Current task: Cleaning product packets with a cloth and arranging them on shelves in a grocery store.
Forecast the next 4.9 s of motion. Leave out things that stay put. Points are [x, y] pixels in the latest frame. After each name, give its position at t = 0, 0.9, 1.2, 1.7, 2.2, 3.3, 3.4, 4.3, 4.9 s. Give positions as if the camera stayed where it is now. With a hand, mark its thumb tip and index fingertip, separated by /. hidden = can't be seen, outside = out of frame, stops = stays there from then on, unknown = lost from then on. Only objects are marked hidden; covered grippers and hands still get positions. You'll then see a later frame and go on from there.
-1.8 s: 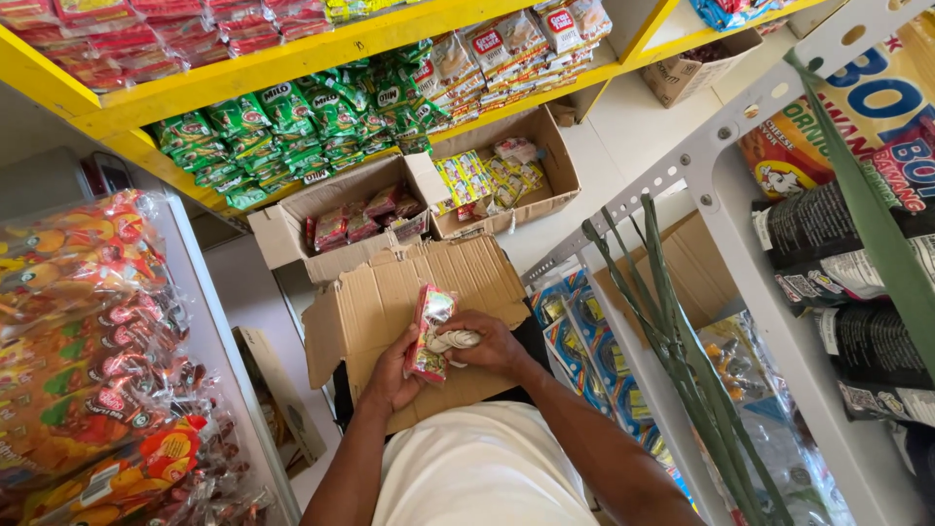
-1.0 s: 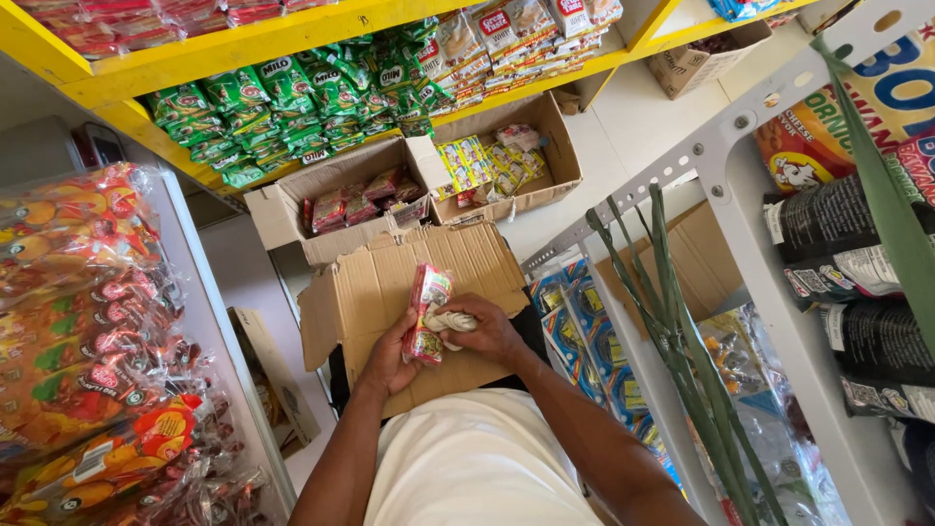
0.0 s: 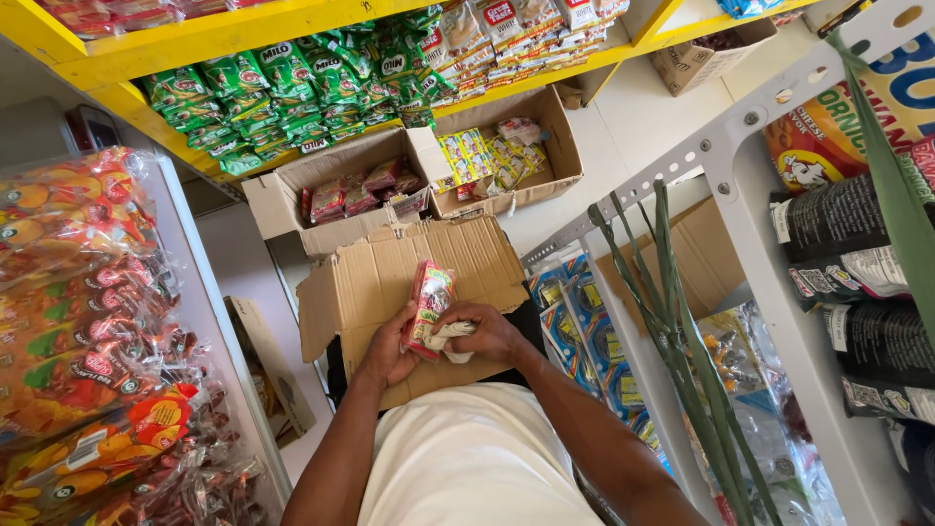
crumpled white cloth: [453, 336] [448, 328] [466, 291] [451, 329] [456, 303] [456, 298] [455, 298] [452, 309] [450, 312]
right hand: [445, 353]/[438, 332] [440, 342]/[433, 319] [453, 289]/[461, 275] [441, 345]/[438, 318] [441, 309]/[448, 285] [444, 300]/[451, 282] [441, 302]/[450, 283] [441, 318]/[444, 295] [444, 318]/[443, 299]

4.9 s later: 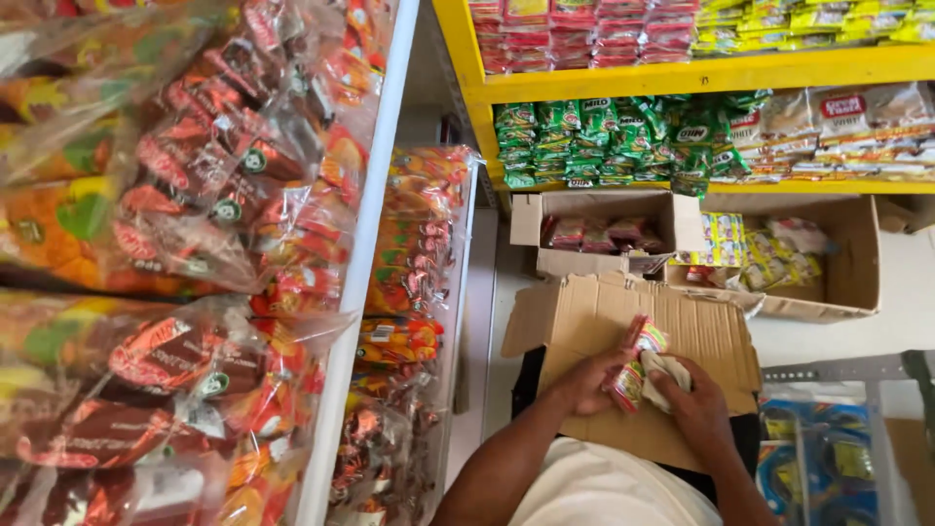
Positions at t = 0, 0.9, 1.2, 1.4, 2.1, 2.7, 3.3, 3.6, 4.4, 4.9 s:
crumpled white cloth: [665, 377] [686, 365] [678, 383] [700, 365] [685, 364] [685, 365] [678, 373] [699, 362] [680, 370] [692, 363]
left hand: [628, 357]/[643, 354] [643, 368]/[659, 358] [639, 365]/[652, 357] stops
right hand: [657, 379]/[660, 362] [671, 365]/[687, 350] [666, 394]/[665, 361] [691, 362]/[701, 348] [669, 367]/[684, 348] [668, 368]/[682, 347] [660, 382]/[671, 357] [687, 359]/[698, 346] [660, 378]/[670, 353] [677, 360]/[695, 347]

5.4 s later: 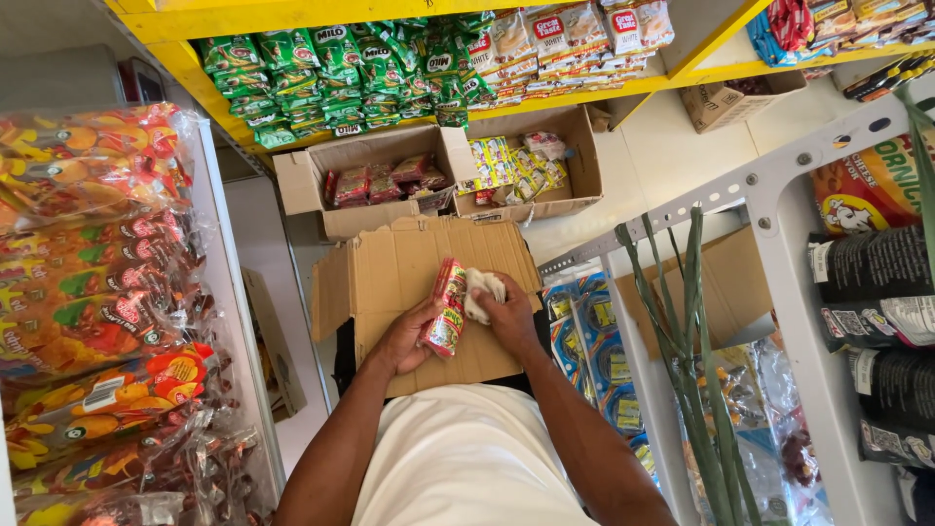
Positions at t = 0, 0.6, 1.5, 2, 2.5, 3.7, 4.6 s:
crumpled white cloth: [484, 292] [470, 308] [468, 306] [476, 301] [467, 298] [471, 310] [480, 294]
right hand: [470, 294]/[476, 278] [458, 321]/[459, 295] [457, 316]/[458, 291] [464, 310]/[466, 284] [457, 311]/[457, 285] [459, 320]/[459, 297] [471, 303]/[476, 281]

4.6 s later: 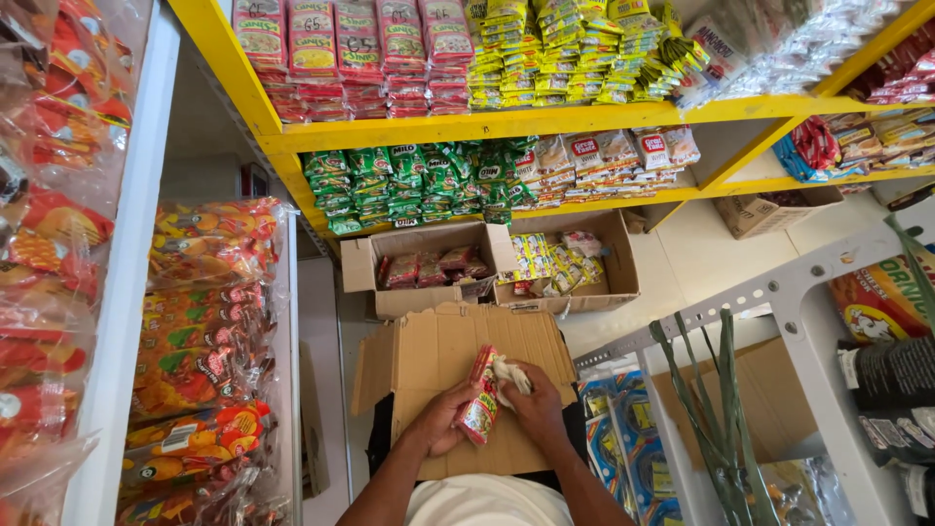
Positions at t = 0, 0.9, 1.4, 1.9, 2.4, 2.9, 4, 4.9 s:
left hand: [476, 387]/[492, 377] [476, 389]/[492, 382] [474, 382]/[490, 377] [470, 391]/[490, 382] [474, 402]/[483, 400] [473, 394]/[490, 384] [484, 386]/[495, 375] [479, 402]/[486, 382]
right hand: [504, 388]/[509, 367] [515, 376]/[520, 359] [502, 407]/[495, 385] [501, 408]/[497, 387] [500, 403]/[500, 383] [497, 408]/[495, 386] [513, 375]/[522, 356] [514, 388]/[517, 372]

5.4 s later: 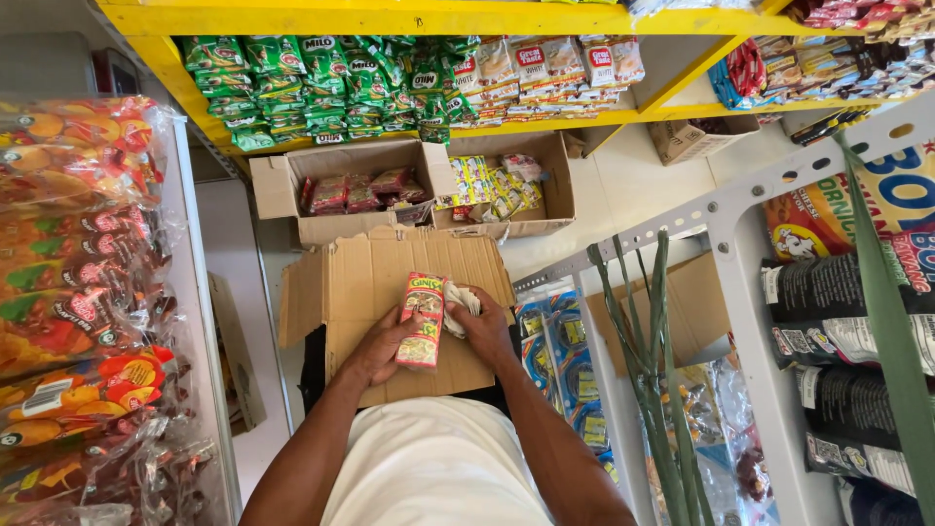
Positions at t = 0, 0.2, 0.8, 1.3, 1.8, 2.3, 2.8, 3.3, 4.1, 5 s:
pink Ginisa seasoning packet: [421, 320] [416, 315] [422, 320] [413, 314] [422, 318] [408, 311] [402, 294] [390, 263] [309, 63] outside
crumpled white cloth: [462, 304] [455, 319] [466, 305] [454, 338] [467, 304] [454, 336] [442, 317] [427, 292] [349, 89] outside
left hand: [421, 318]/[422, 310] [413, 313]/[415, 302] [419, 320]/[421, 304] [410, 311]/[412, 299] [418, 317]/[420, 299] [407, 316]/[404, 293] [405, 318]/[390, 278] [390, 283]/[373, 252] [294, 84]/[259, 50] outside
right hand: [446, 307]/[453, 289] [441, 324]/[446, 305] [453, 303]/[457, 292] [444, 348]/[442, 329] [450, 301]/[455, 292] [442, 348]/[443, 325] [419, 347]/[425, 301] [416, 297]/[415, 267] [317, 109]/[331, 71] outside

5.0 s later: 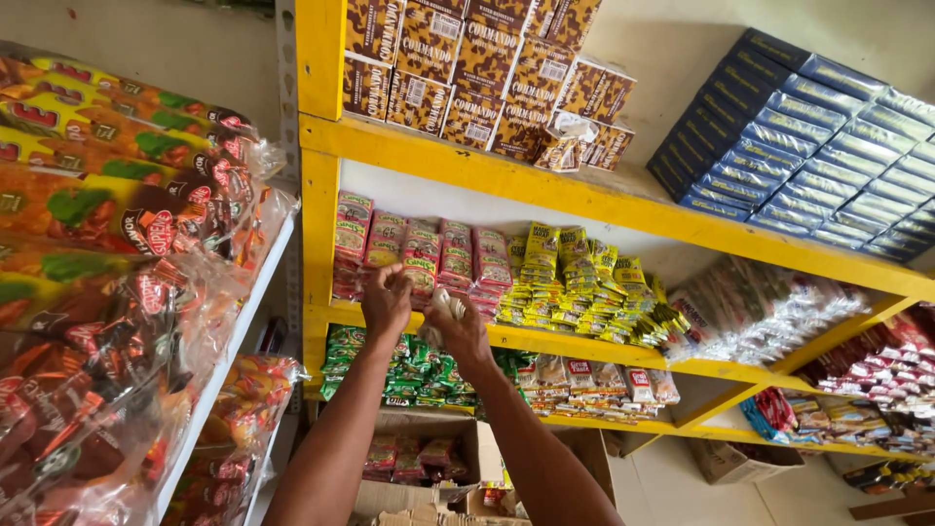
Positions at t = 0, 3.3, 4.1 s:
crumpled white cloth: [441, 313] outside outside
left hand: [413, 279]/[402, 269] outside outside
right hand: [413, 310]/[429, 301] outside outside

